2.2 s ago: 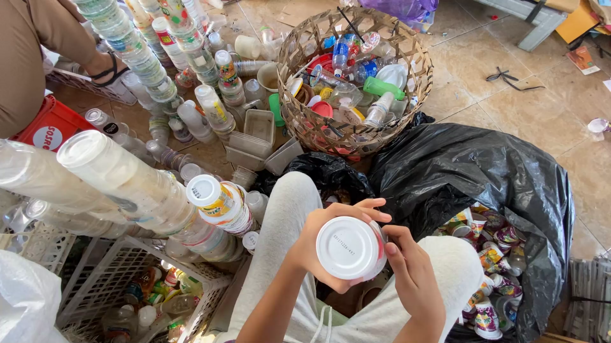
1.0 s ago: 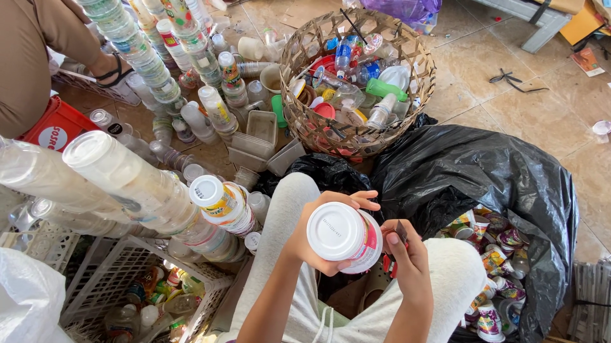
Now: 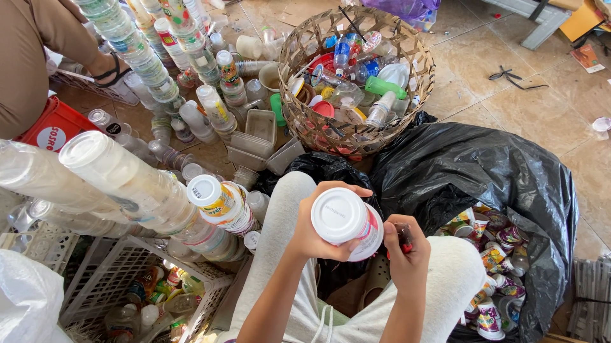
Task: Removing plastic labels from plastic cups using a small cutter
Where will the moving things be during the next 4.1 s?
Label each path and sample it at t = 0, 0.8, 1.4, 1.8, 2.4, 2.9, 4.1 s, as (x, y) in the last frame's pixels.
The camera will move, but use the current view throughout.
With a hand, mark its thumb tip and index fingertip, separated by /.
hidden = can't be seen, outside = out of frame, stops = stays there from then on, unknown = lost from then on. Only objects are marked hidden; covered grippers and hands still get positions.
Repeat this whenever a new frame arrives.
white plastic cup with pink label: (347, 223) (325, 193) (350, 201) (352, 202) (352, 203) (338, 198) (338, 208)
red utility cutter: (403, 239) (386, 218) (390, 235) (392, 238) (396, 243) (399, 246) (374, 238)
left hand: (355, 245)/(349, 191) (343, 195)/(309, 161) (345, 193)/(346, 186) (345, 191)/(352, 186) (347, 194)/(351, 186) (335, 190)/(325, 170) (335, 205)/(315, 182)
right hand: (386, 226)/(385, 225) (367, 208)/(368, 207) (380, 231)/(385, 214) (380, 236)/(383, 218) (383, 235)/(387, 221) (385, 242)/(388, 225) (368, 238)/(381, 214)

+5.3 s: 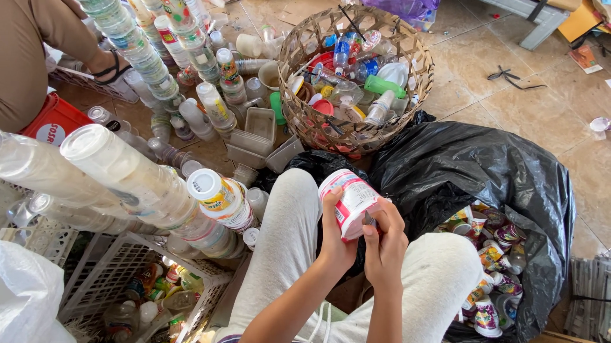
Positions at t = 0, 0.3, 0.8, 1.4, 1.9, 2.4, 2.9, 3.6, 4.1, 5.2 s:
white plastic cup with pink label: (349, 201) (349, 201) (350, 201) (361, 199) (365, 204) (362, 203) (360, 205) (361, 204) (362, 204) (367, 206)
red utility cutter: (370, 222) (368, 223) (368, 221) (378, 225) (384, 228) (379, 226) (381, 227) (383, 228) (383, 224) hidden
left hand: (335, 194)/(354, 190) (335, 193)/(356, 189) (337, 195)/(356, 194) (363, 206)/(370, 193) (374, 215)/(376, 201) (368, 211)/(374, 202) (368, 216)/(372, 203) (368, 216)/(371, 203) (371, 218)/(370, 203) (371, 217)/(374, 207)
right hand: (367, 224)/(382, 200) (362, 226)/(384, 200) (367, 223)/(381, 198) (379, 229)/(394, 204) (385, 229)/(397, 207) (378, 226)/(391, 202) (381, 228)/(391, 205) (383, 230)/(401, 203) (387, 228)/(405, 201) (393, 223)/(413, 197)

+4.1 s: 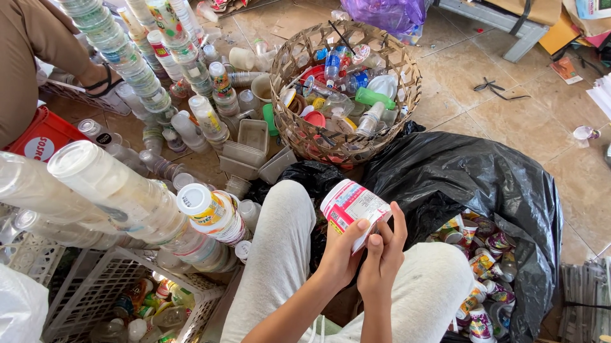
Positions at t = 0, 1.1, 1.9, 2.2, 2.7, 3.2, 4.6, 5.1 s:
white plastic cup with pink label: (354, 212) (359, 214) (355, 217) (345, 214) (341, 221) (347, 204) (316, 190) (316, 210)
red utility cutter: (375, 232) hidden (383, 248) (386, 254) (387, 255) (380, 247) (367, 216) (403, 239)
left hand: (363, 226)/(363, 210) (364, 225)/(366, 215) (363, 230)/(357, 215) (362, 235)/(336, 197) (365, 246)/(318, 190) (354, 219)/(347, 197) (308, 194)/(314, 179) (338, 244)/(298, 172)
right hand: (379, 236)/(396, 208) (384, 231)/(404, 205) (417, 240)/(428, 216) (420, 245)/(430, 209) (387, 230)/(431, 208) (388, 218)/(421, 195) (376, 201)/(365, 199) (366, 232)/(392, 224)

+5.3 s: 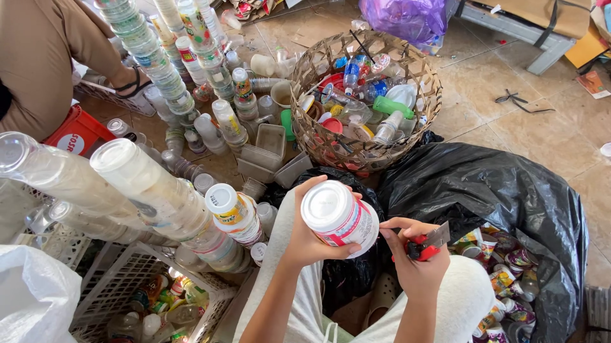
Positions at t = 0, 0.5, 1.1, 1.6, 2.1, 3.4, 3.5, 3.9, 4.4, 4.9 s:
white plastic cup with pink label: (339, 217) (318, 186) (351, 178) (356, 197) (371, 198) (386, 241) (387, 243) (387, 243) (391, 237) (396, 242)
red utility cutter: (423, 248) (404, 219) (407, 242) (386, 242) (395, 239) (426, 237) (425, 236) (430, 240) (422, 247) (424, 247)
left hand: (356, 251)/(324, 180) (305, 187)/(320, 179) (331, 179)/(360, 167) (322, 182)/(355, 178) (356, 185)/(376, 186) (381, 270)/(385, 214) (383, 274)/(392, 217) (388, 274)/(393, 218) (385, 270)/(397, 213) (390, 277)/(405, 218)
right hand: (385, 235)/(407, 233) (375, 209)/(395, 208) (419, 225)/(416, 204) (379, 244)/(404, 213) (380, 246)/(404, 215) (401, 234)/(407, 213) (401, 227)/(408, 216) (402, 231)/(409, 222) (408, 244)/(408, 216) (407, 248)/(420, 212)

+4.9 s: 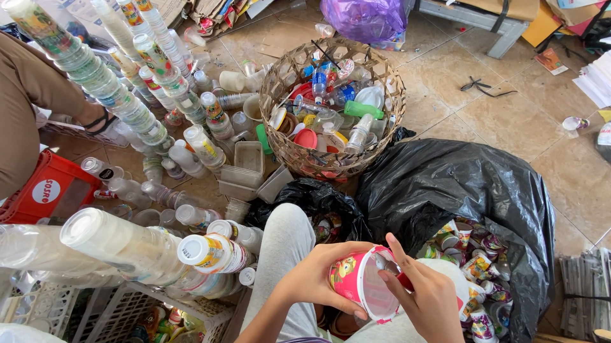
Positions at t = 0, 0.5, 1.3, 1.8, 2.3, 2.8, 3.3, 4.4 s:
white plastic cup with pink label: (365, 280) (372, 283) (368, 289) (366, 293) (363, 299) (355, 294) (341, 290) (324, 262)
red utility cutter: (396, 273) (403, 275) (407, 289) (403, 284) (398, 284) (394, 280) (379, 279) (348, 230)
left hand: (362, 318)/(372, 253) (372, 319)/(380, 254) (369, 328)/(380, 259) (360, 329)/(374, 264) (349, 323)/(371, 277) (346, 311)/(365, 273) (329, 290)/(353, 272) (308, 294)/(326, 244)
right hand: (381, 275)/(390, 238) (388, 274)/(398, 239) (392, 292)/(398, 255) (390, 287)/(392, 259) (387, 291)/(386, 263) (382, 289)/(383, 264) (377, 288)/(372, 267) (337, 237)/(343, 237)

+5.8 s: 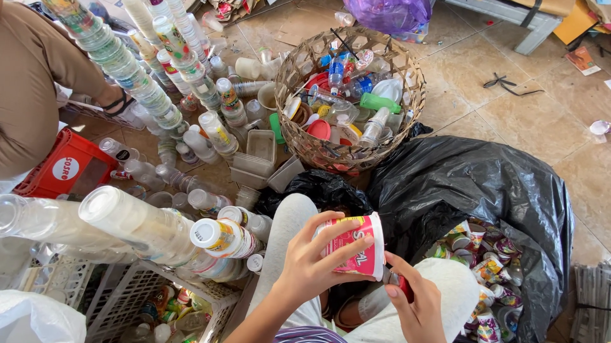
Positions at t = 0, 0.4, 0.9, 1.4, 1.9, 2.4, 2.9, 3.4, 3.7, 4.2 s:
white plastic cup with pink label: (349, 246) (350, 245) (365, 262) (371, 281) (366, 280) (360, 245) (364, 246) (358, 268) (360, 277) (360, 274)
red utility cutter: (399, 283) (398, 292) (409, 295) (404, 295) (401, 285) (439, 282) (424, 281) (406, 285) (412, 278) (401, 268)
left hand: (370, 268)/(370, 240) (366, 266)/(371, 252) (375, 300)/(370, 232) (383, 323)/(385, 273) (384, 319)/(385, 271) (347, 272)/(351, 215) (362, 289)/(366, 237) (362, 273)/(361, 229) (363, 284)/(365, 242) (363, 283)/(363, 242)
right hand: (387, 285)/(389, 257) (389, 297)/(386, 271) (389, 300)/(403, 256) (385, 294)/(392, 249) (390, 287)/(393, 242) (409, 282)/(419, 253) (390, 272)/(397, 261) (394, 284)/(395, 247) (397, 272)/(396, 245) (390, 266)/(387, 242)

